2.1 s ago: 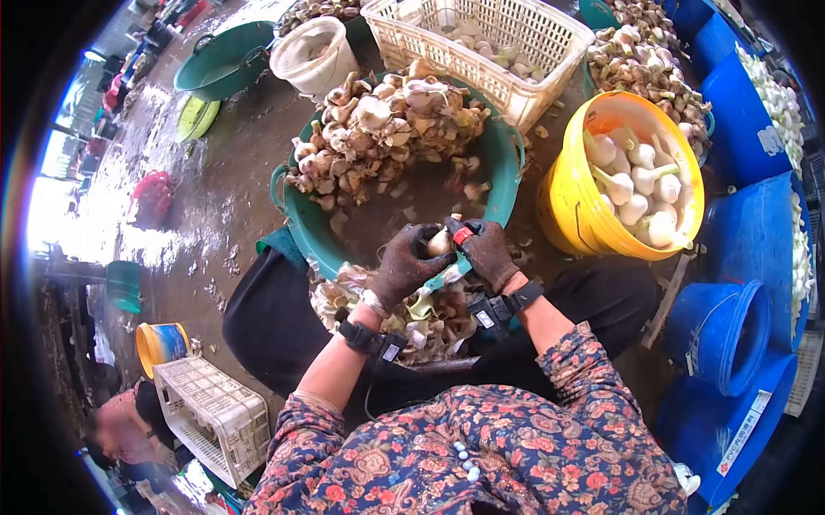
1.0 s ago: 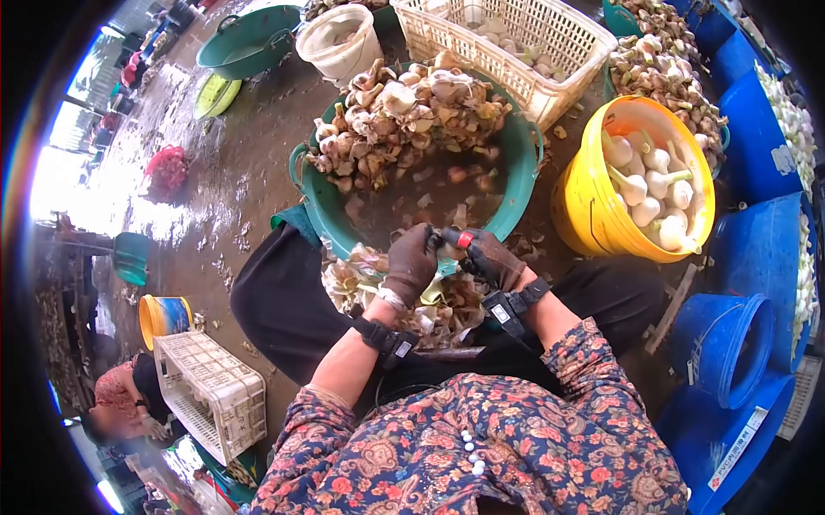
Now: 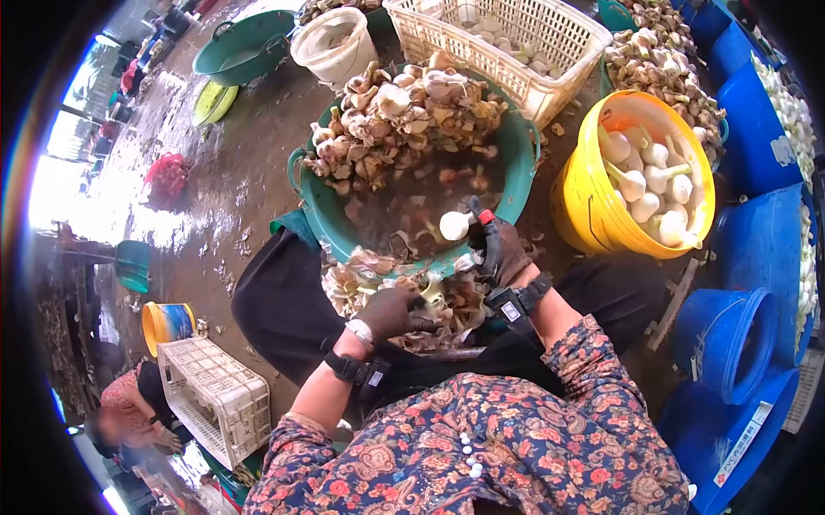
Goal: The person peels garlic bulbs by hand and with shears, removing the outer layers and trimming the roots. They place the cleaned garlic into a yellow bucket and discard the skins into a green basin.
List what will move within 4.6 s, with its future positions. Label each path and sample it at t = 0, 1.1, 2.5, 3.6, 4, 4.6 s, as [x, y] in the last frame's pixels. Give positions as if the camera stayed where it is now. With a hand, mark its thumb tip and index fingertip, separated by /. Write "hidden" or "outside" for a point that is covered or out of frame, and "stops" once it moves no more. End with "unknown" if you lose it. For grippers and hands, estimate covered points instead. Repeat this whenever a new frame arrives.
small knife with red band: [482, 214] [479, 211] [460, 229] [450, 256] [486, 220] [452, 238]
purplish garlic bulb: hidden [460, 219] [448, 250] [435, 238] [454, 216] [433, 245]
left hand: [435, 313]/[428, 308] [474, 237]/[462, 209] [452, 257]/[450, 242] [413, 235]/[425, 238] [409, 258]/[395, 247] [444, 262]/[431, 230]
right hand: [477, 200]/[469, 217] [472, 203]/[480, 212] [450, 246]/[451, 243] [439, 252]/[429, 226] [463, 218]/[448, 206] [445, 228]/[450, 237]

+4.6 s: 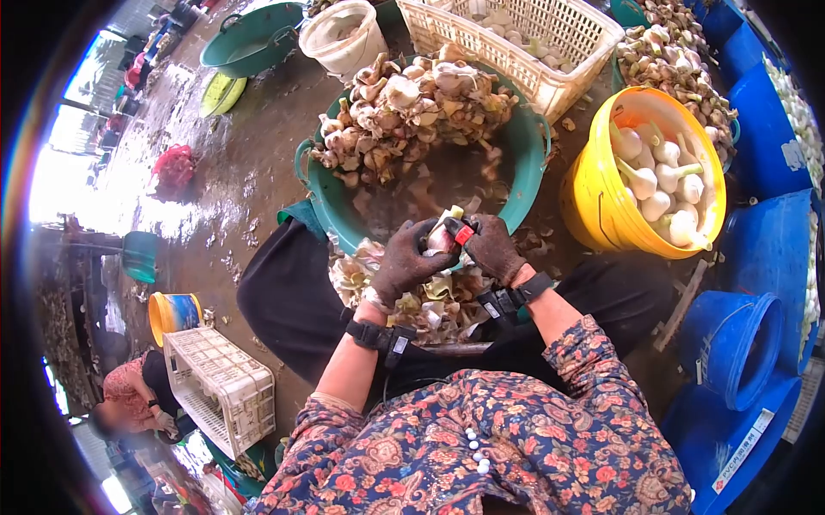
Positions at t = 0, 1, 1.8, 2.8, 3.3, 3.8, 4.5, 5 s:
small knife with red band: [460, 232] [457, 255] [488, 205] [487, 219] [557, 174] [485, 203] [460, 231] [449, 256]
purplish garlic bulb: [441, 238] [437, 233] [462, 219] [468, 229] outside hidden hidden hidden
small garlic bulb: hidden hidden hidden hidden hidden [465, 205] [450, 245] [423, 230]
left hand: [452, 256]/[439, 223] [418, 226]/[432, 228] [443, 302]/[436, 275] [463, 244]/[462, 246] [497, 177]/[484, 160] [477, 221]/[474, 194] [442, 244]/[441, 235] [408, 229]/[418, 231]
right hand: [453, 222]/[458, 231] [443, 256]/[433, 221] [477, 196]/[478, 210] [478, 212]/[467, 226] [556, 154]/[526, 162] [479, 194]/[487, 205] [440, 232]/[439, 241] [446, 246]/[429, 215]

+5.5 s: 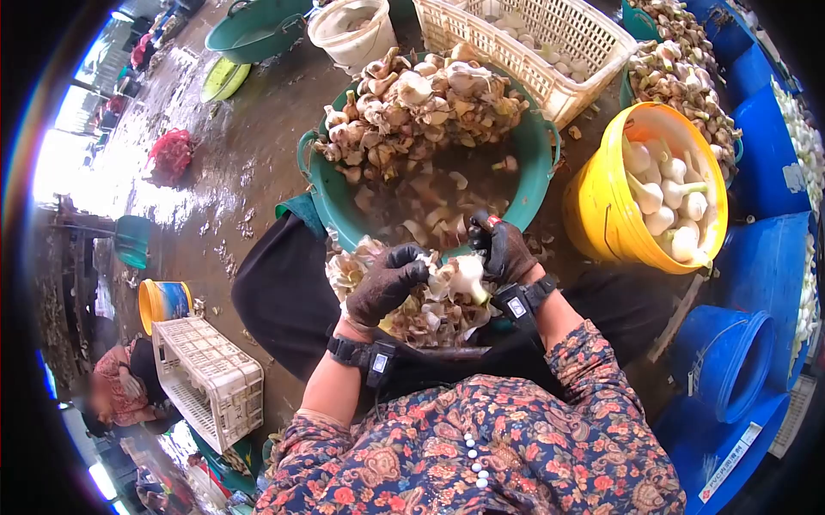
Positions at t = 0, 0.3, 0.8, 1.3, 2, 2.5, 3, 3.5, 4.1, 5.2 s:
small knife with red band: [489, 221] [464, 267] [496, 212] [514, 218] [506, 199] [464, 239] [469, 231] [456, 254] [482, 222] [514, 198]
small garlic bulb: [469, 270] [432, 239] [475, 224] [493, 228] hidden hidden hidden hidden hidden hidden
garlic bulb with short stem: hidden hidden hidden hidden [481, 199] [443, 243] [448, 242] [429, 244] [457, 238] [482, 202]
left hand: [423, 263]/[431, 265] [409, 249]/[402, 222] [397, 282]/[408, 280] [473, 187]/[463, 173] [489, 215]/[488, 184] [455, 263]/[448, 235] [451, 252]/[443, 225] [422, 253]/[424, 237] [419, 274]/[426, 269] [414, 142]/[386, 119]
right hand: [463, 240]/[470, 236] [442, 255]/[426, 223] [491, 201]/[471, 211] [501, 211]/[485, 214] [496, 186]/[479, 197] [456, 229]/[466, 235] [461, 221]/[441, 240] [439, 255]/[429, 224] [474, 214]/[458, 220] [516, 187]/[497, 184]

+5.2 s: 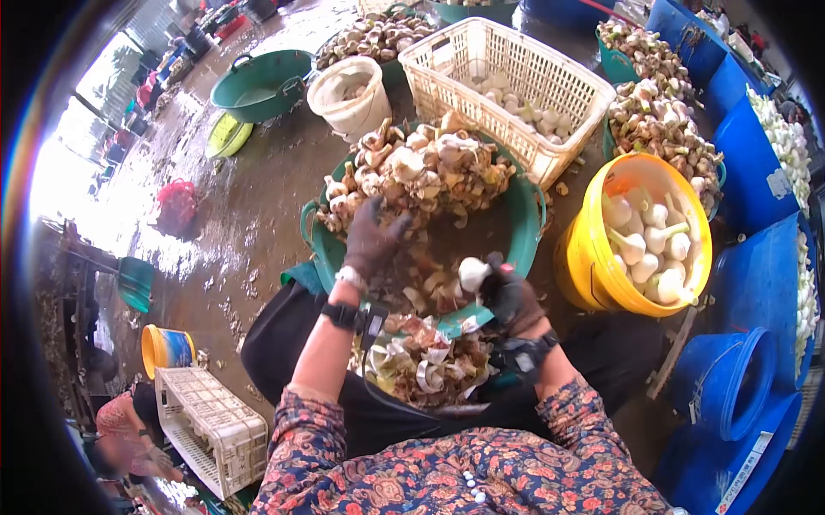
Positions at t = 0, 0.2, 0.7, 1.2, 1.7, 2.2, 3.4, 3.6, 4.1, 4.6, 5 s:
small knife with red band: [503, 267] [562, 229] [466, 289] [458, 306] [474, 293] [464, 298] [435, 339] [478, 285] [460, 299] [463, 297] [457, 305]
garlic bulb with short stem: [473, 273] [528, 78] hidden hidden hidden hidden hidden hidden hidden hidden hidden
large garlic bulb: [405, 162] [410, 159] [442, 297] [436, 308] [444, 315] [434, 322] [409, 329] [448, 302] [435, 323] [433, 325] [419, 319]
left hand: [408, 220]/[382, 197] [425, 169]/[395, 146] [457, 313]/[449, 288] [451, 326]/[434, 292] [454, 329]/[443, 300] [418, 316]/[398, 291] [399, 316]/[408, 314] [373, 328]/[378, 320] [435, 326]/[428, 302] [437, 335]/[409, 299] [426, 315]/[415, 289]
right hand: [504, 257]/[486, 255] [564, 217]/[513, 216] [459, 278]/[458, 293] [450, 297]/[456, 303] [457, 288]/[439, 306] [453, 288]/[429, 304] [427, 335]/[419, 322] [468, 277]/[450, 286] [448, 291]/[449, 295] [450, 288]/[448, 294] [445, 299]/[442, 310]

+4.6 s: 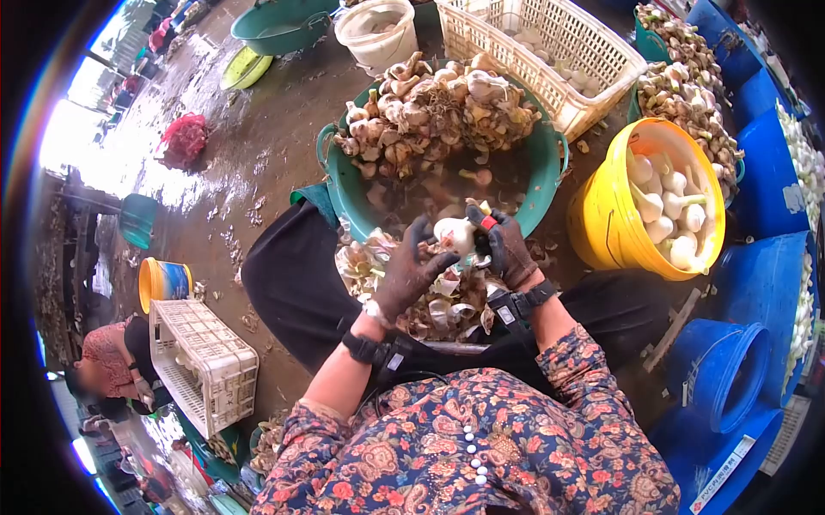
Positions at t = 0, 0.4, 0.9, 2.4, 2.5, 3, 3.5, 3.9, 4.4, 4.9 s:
small knife with red band: [483, 219] [474, 230] [494, 217] [569, 192] [542, 194] [489, 219] [493, 215] [478, 228] [481, 226] [469, 255]
large garlic bulb: [454, 236] [440, 228] [445, 222] [714, 192] [700, 171] stops
pinkish garlic bulb with green stem: hidden hidden hidden hidden [469, 186] [468, 216] [464, 216] [467, 239] [462, 235] [449, 233]
left hand: [451, 256]/[426, 217] [444, 232]/[434, 207] [443, 246]/[454, 232] [485, 184]/[474, 176] [492, 184]/[486, 180] [483, 237]/[475, 207] [480, 246]/[470, 219] [464, 236]/[462, 224] [454, 224]/[452, 212] [435, 231]/[439, 219]
right hand: [471, 207]/[468, 215] [463, 220]/[459, 233] [475, 210]/[459, 207] [573, 173]/[540, 183] [543, 179]/[524, 191] [481, 210]/[487, 218] [486, 206]/[470, 221] [463, 229]/[466, 238] [465, 215]/[460, 238] [454, 256]/[445, 216]

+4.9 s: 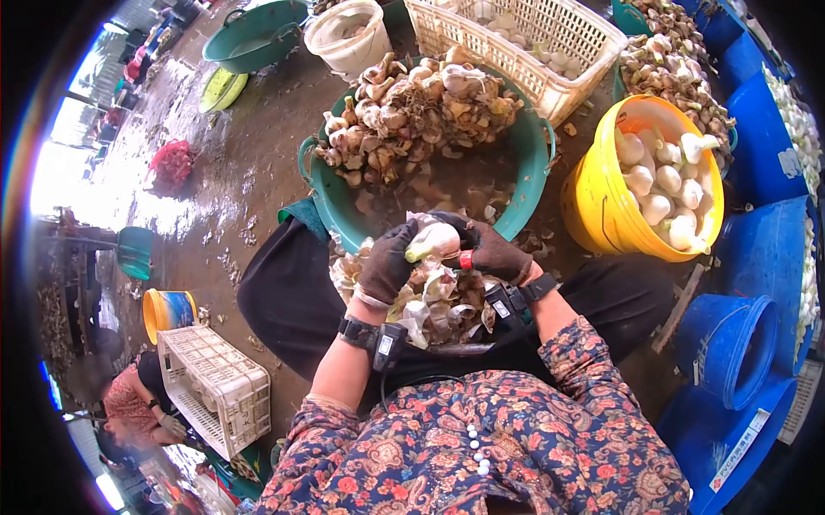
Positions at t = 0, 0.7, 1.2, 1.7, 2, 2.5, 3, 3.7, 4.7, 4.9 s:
small knife with red band: [460, 260] [498, 204] [501, 206] [554, 161] [494, 192] [435, 215] [441, 314] hidden [389, 305] [436, 251]
pinkish garlic bulb with green stem: [437, 239] [473, 224] [481, 225] [566, 31] hidden hidden hidden hidden hidden hidden
pile of garlic skins: [427, 299] [427, 299] [427, 299] [425, 299] [417, 307] [425, 308] [419, 308] [404, 308] [263, 237] [250, 231]
left hand: [423, 239]/[427, 225] [445, 318]/[440, 313] [481, 274]/[483, 265] [451, 327]/[464, 299] [379, 333]/[384, 315] [412, 219]/[414, 221] [410, 326]/[416, 297] [340, 355]/[339, 356] [247, 242]/[239, 235] [286, 159]/[275, 138]
right hand: [445, 263]/[431, 223] [493, 194]/[484, 210] [497, 197]/[484, 211] [554, 144]/[522, 152] [485, 184]/[487, 193] [428, 215]/[439, 218] [439, 314]/[441, 300] [442, 310]/[444, 314] [385, 305]/[388, 293] [423, 246]/[437, 227]

